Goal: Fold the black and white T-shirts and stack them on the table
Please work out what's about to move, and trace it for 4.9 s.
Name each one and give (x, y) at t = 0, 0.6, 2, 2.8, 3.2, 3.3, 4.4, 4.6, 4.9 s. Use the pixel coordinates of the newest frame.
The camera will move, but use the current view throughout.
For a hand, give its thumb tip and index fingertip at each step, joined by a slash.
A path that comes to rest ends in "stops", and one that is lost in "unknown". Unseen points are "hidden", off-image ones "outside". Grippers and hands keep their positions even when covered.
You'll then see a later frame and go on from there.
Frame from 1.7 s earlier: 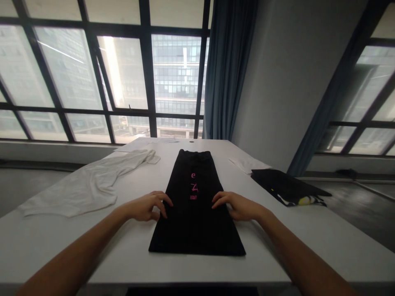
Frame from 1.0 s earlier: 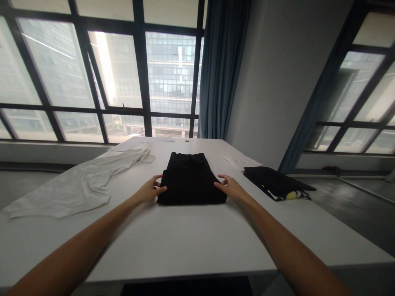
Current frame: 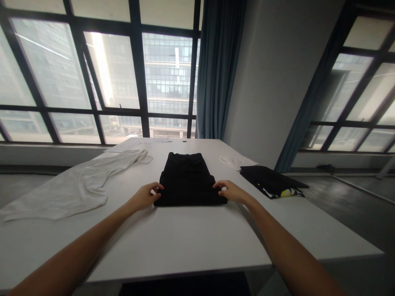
black T-shirt with pink print: (188, 180) (191, 188) (185, 180) (194, 184) (191, 183) (189, 175) (181, 183) stops
left hand: (163, 195)/(163, 190) (169, 194)/(169, 185) (173, 200)/(178, 189) (165, 193)/(170, 195) (161, 181)/(158, 186) (159, 172)/(158, 179) (174, 195)/(172, 184) (176, 180)/(172, 173) (175, 177)/(170, 173)
right hand: (220, 193)/(213, 187) (215, 184)/(213, 178) (191, 163)/(191, 159) (220, 189)/(209, 184) (217, 176)/(211, 176) (212, 167)/(208, 168) (189, 187)/(189, 180) (183, 176)/(184, 170) (180, 177)/(183, 171)

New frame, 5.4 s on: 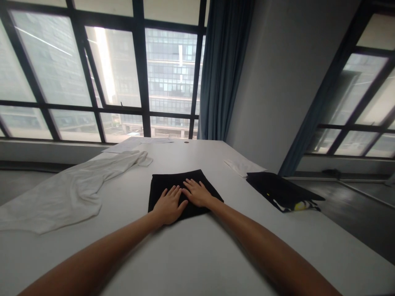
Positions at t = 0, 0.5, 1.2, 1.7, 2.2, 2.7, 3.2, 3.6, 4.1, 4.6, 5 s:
black T-shirt with pink print: (182, 192) (183, 195) (210, 148) (229, 156) (246, 163) stops
white T-shirt: (70, 191) (70, 191) (70, 191) (70, 191) (100, 198) (135, 208) (148, 212) (182, 196) (196, 202) (211, 194) (194, 196)
left hand: (187, 200)/(184, 188) (177, 203)/(174, 191) (166, 196)/(168, 188) (168, 198)/(169, 193) unknown
right hand: (182, 189)/(183, 182) (197, 181)/(204, 175) (216, 129)/(219, 129) unknown

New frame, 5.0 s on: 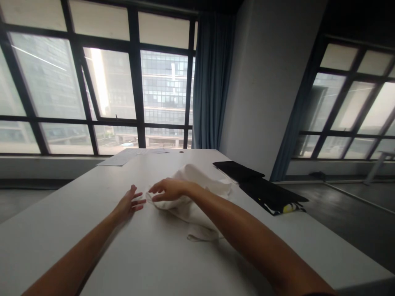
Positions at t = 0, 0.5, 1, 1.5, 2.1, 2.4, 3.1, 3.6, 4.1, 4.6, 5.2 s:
white T-shirt: (191, 204) (198, 209) (175, 235) (186, 213) (174, 185) (172, 198) (177, 186) (170, 196) (174, 196) (177, 207) (169, 203)
left hand: (136, 183)/(139, 186) (162, 204)/(165, 205) (147, 197)/(145, 208) (151, 184)/(154, 187) (146, 149)/(144, 146) (160, 195)/(156, 186) (172, 200)/(171, 195) unknown
right hand: (152, 203)/(147, 194) (221, 212)/(212, 197) (210, 190)/(210, 190) (213, 175)/(216, 184) (198, 153)/(196, 142) (188, 194)/(188, 185) (204, 190)/(205, 189) (230, 203)/(225, 194) (217, 212)/(212, 208) (195, 186)/(189, 182) (204, 198)/(207, 198)

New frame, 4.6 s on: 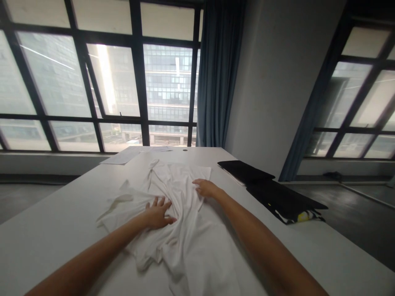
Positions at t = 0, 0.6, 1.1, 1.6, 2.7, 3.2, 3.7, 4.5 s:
white T-shirt: (176, 214) (168, 209) (171, 204) (177, 204) (179, 202) (179, 200) (178, 198) (171, 206)
right hand: (197, 189)/(192, 183) (207, 201)/(211, 201) (212, 195)/(212, 189) (216, 205)/(224, 200) (201, 183)/(205, 177) (202, 179)/(207, 175) (199, 171)/(204, 168) (222, 196)/(221, 191)

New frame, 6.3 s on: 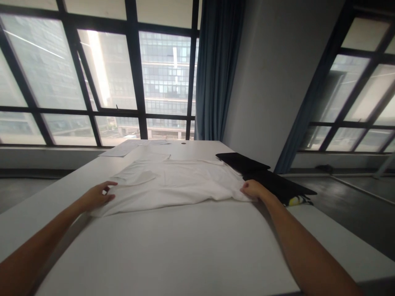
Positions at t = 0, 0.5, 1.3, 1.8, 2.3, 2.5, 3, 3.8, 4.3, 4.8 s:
white T-shirt: (174, 183) (176, 183) (181, 198) (181, 196) (182, 195) (183, 195) (186, 195) (179, 196) (174, 205) (176, 205)
left hand: (116, 195)/(115, 185) (105, 203)/(108, 192) (126, 179)/(127, 181) (127, 193)/(122, 187) (130, 194)/(131, 187) (137, 191)/(134, 184) (137, 166)/(135, 167) (129, 213)/(134, 198) (121, 225)/(128, 207) (142, 170)/(136, 173)
right hand: (241, 193)/(244, 192) (250, 190)/(249, 188) (249, 186)/(252, 185) (248, 189)/(248, 185) (248, 186)/(245, 180) (248, 186)/(244, 182) (249, 176)/(247, 176) (233, 197)/(234, 189) (223, 181)/(224, 183) (214, 168)/(215, 165)

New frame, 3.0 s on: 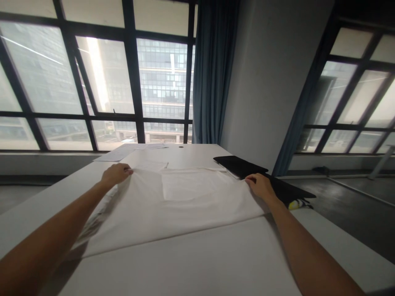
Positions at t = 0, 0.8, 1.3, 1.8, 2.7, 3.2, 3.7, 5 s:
white T-shirt: (182, 201) (175, 202) (169, 212) (172, 212) (168, 212) (167, 214) (170, 215) (172, 191)
left hand: (132, 171)/(130, 172) (121, 222)/(127, 206) (112, 236)/(121, 215) (137, 175)/(131, 178) (117, 186)/(116, 184) (103, 203)/(98, 208) (88, 213)/(93, 213) (117, 205)/(113, 196)
right hand: (247, 180)/(245, 180) (231, 203)/(232, 193) (221, 186)/(222, 187) (211, 172)/(213, 169) (223, 175)/(220, 176) (225, 173)/(221, 175) (232, 183)/(228, 185) (229, 194)/(233, 193)

